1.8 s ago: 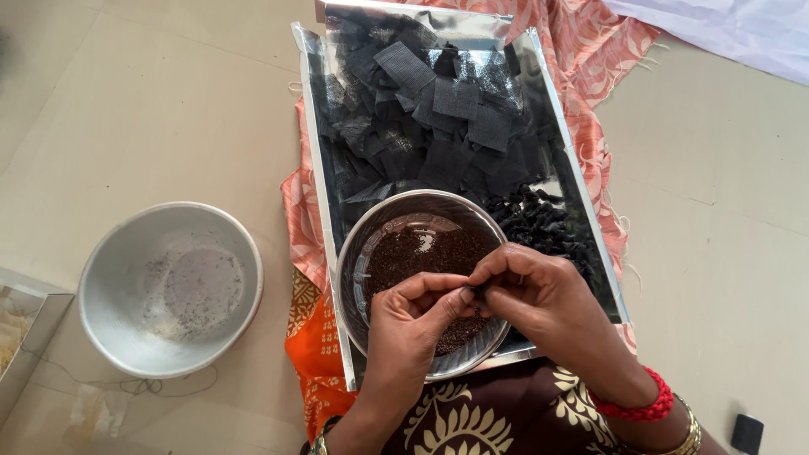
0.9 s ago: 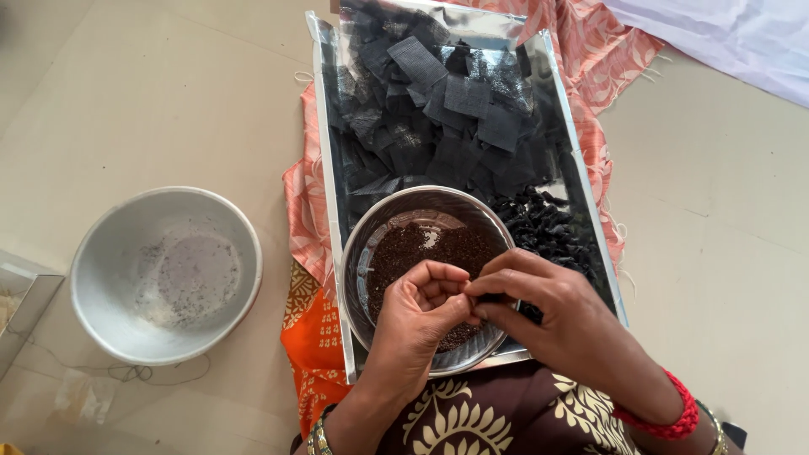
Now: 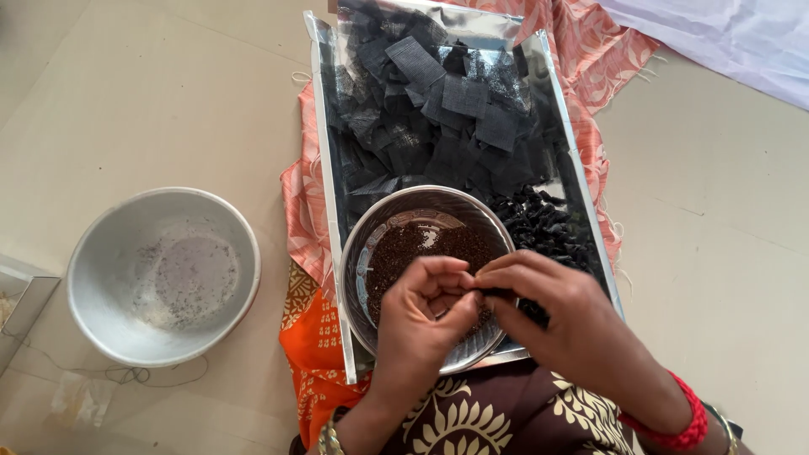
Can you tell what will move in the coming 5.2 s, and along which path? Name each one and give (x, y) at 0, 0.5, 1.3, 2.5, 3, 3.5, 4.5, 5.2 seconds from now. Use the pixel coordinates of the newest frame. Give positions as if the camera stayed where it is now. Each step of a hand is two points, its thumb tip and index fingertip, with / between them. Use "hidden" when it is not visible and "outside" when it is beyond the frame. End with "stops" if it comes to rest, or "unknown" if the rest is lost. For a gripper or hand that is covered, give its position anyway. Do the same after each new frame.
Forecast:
small black fabric bundle: (482, 292) (483, 297) (478, 298) (489, 301) (464, 297) (489, 310) (492, 324) hidden
left hand: (477, 297)/(468, 271) (474, 296)/(472, 289) (475, 304)/(468, 287) (487, 310)/(478, 298) (465, 302)/(450, 287) (485, 319)/(472, 304) (488, 337)/(480, 326) (449, 288)/(457, 274)
right hand: (491, 304)/(480, 284) (496, 309)/(484, 291) (503, 329)/(483, 284) (496, 303)/(508, 328) (482, 346)/(475, 276) (496, 320)/(508, 330) (503, 325)/(507, 345) (544, 286)/(554, 270)

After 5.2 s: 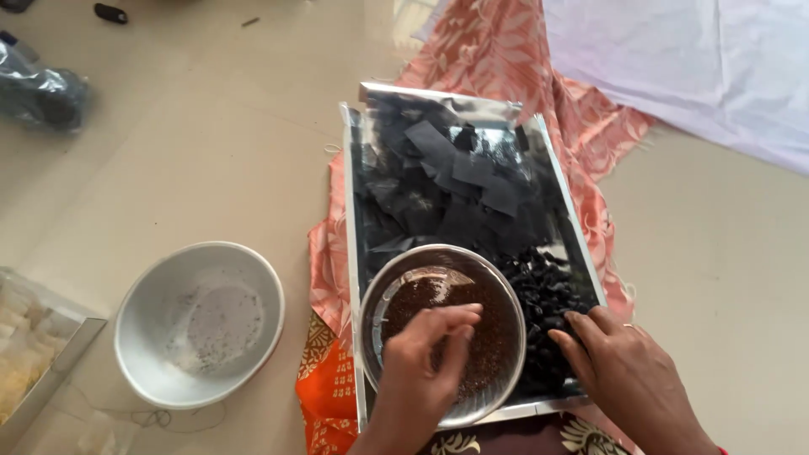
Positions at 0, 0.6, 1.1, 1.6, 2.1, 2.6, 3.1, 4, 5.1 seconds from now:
sheer black fabric square: hidden (387, 230) (437, 280) (444, 276) (448, 271) (447, 268) (450, 268) (524, 125) hidden
left hand: (469, 333)/(477, 320) (432, 330)/(434, 317) (416, 290)/(413, 268) (426, 279)/(415, 265) (444, 278)/(438, 270) (420, 279)/(416, 276) (428, 286)/(426, 288) (447, 309)/(457, 298) (410, 272)/(437, 271)
right hand: (560, 334)/(569, 319) (390, 231)/(383, 223) (458, 276)/(450, 276) (476, 277)/(477, 274) (470, 287)/(465, 290) (494, 264)/(485, 269) (490, 271)/(483, 257) (538, 114)/(536, 114) (479, 240)/(467, 223)

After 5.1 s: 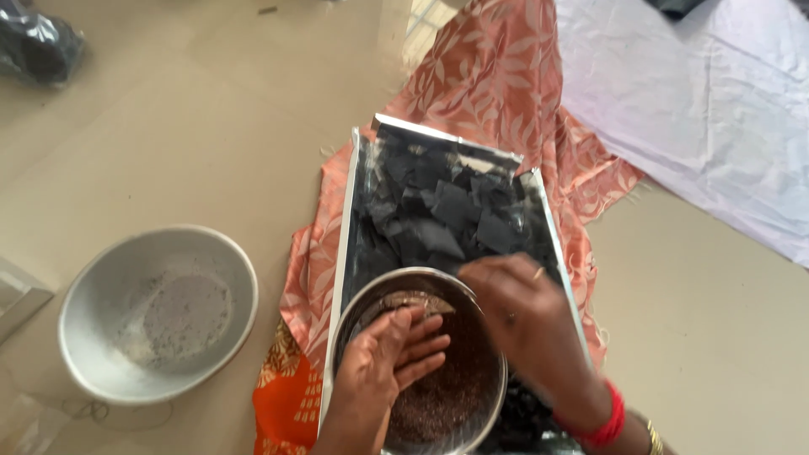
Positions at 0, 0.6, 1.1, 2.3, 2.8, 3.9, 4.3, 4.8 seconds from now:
sheer black fabric square: hidden (420, 320) (503, 260) (461, 365) (460, 365) (458, 353) (459, 354) (452, 350)
left hand: (399, 309)/(425, 310) (456, 371)/(471, 371) (455, 364)/(471, 367) (448, 346)/(467, 341) (454, 352)/(475, 346) (446, 343)/(466, 333) (447, 343)/(463, 334) (437, 336)/(455, 327)
right hand: (475, 290)/(466, 271) (463, 327)/(452, 303) (500, 276)/(504, 257) (493, 362)/(483, 349) (486, 368)/(472, 349) (481, 349)/(475, 333) (481, 350)/(474, 338) (464, 379)/(463, 320)

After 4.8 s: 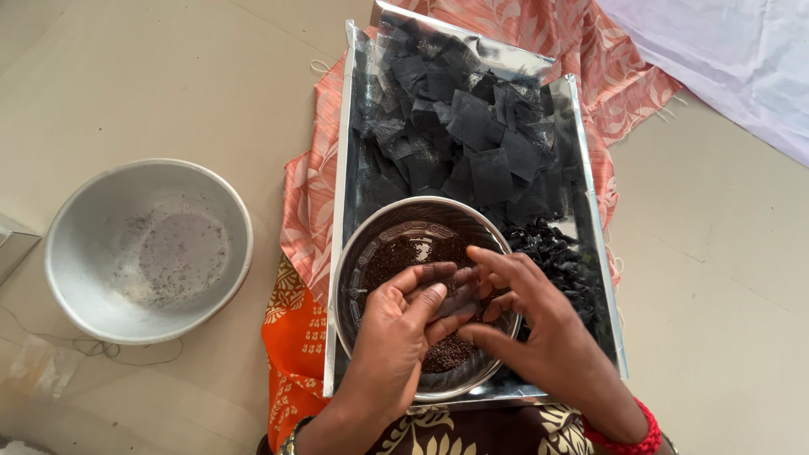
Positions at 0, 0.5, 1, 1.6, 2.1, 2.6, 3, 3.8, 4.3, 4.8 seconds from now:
sheer black fabric square: (455, 294) (455, 297) (453, 290) (462, 297) (478, 303) (486, 299) (489, 300) (505, 305) (500, 312) (503, 314)
left hand: (439, 281)/(457, 270) (444, 287)/(461, 279) (453, 296)/(472, 287) (447, 299)/(461, 286) (507, 335)/(490, 274) (476, 307)/(485, 298) (479, 311)/(487, 294) (488, 310)/(493, 299) (491, 311)/(496, 302) (489, 313)/(502, 306)
right hand: (469, 324)/(467, 262) (480, 309)/(471, 289) (481, 303)/(481, 291) (489, 307)/(480, 291) (501, 302)/(496, 288) (501, 312)/(495, 297) (497, 310)/(492, 285) (515, 311)/(509, 303) (510, 322)/(502, 308) (513, 322)/(510, 316)

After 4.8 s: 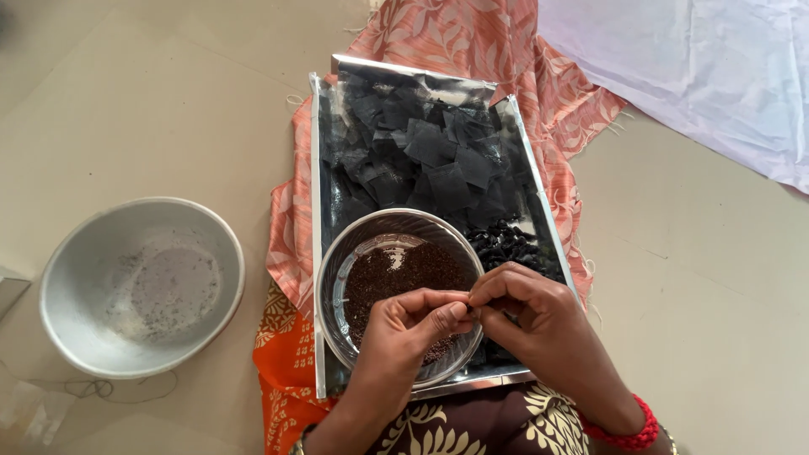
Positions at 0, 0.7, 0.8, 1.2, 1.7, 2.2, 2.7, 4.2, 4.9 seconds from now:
sheer black fabric square: (470, 307) (461, 320) (460, 319) (462, 314) (475, 313) (477, 311) (493, 307) (472, 312) (475, 321)
left hand: (457, 307)/(470, 301) (463, 322)/(459, 307) (456, 318)/(449, 295) (461, 318)/(451, 302) (473, 317)/(463, 303) (470, 321)/(463, 304) (488, 317)/(481, 305) (462, 313)/(450, 293) (473, 332)/(465, 316)
right hand: (480, 314)/(477, 308) (469, 327)/(463, 313) (469, 335)/(453, 306) (493, 345)/(460, 297) (481, 311)/(484, 312) (491, 333)/(488, 321) (501, 309)/(499, 304) (503, 340)/(486, 291) (480, 321)/(480, 332)

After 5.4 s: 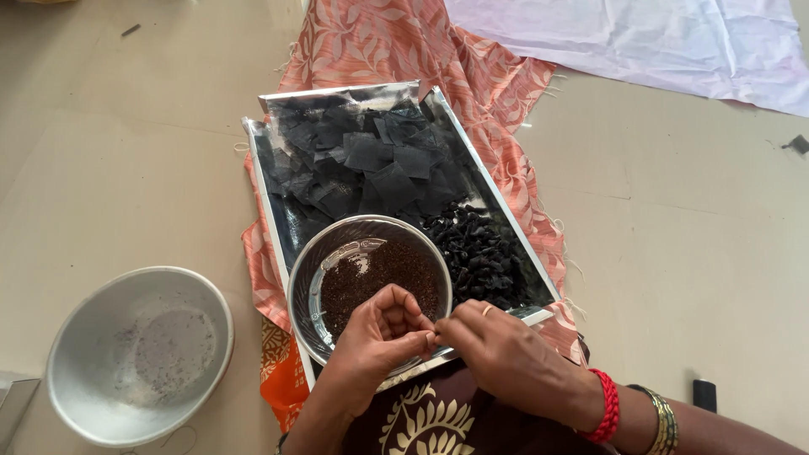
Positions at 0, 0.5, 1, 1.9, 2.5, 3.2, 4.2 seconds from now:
sheer black fabric square: hidden hidden hidden (399, 193) (399, 193) (399, 193) (375, 195)
left hand: (430, 333)/(418, 316) (427, 328)/(415, 315) (437, 343)/(424, 323) (342, 298)/(346, 287) (343, 294)/(343, 284) (352, 295)/(357, 285) (373, 310)/(381, 300)
right hand: (452, 350)/(443, 324) (438, 333)/(442, 321) (453, 353)/(452, 334) (508, 270)/(517, 262) (492, 344)/(488, 332) (494, 355)/(483, 339) (383, 193)/(370, 172)

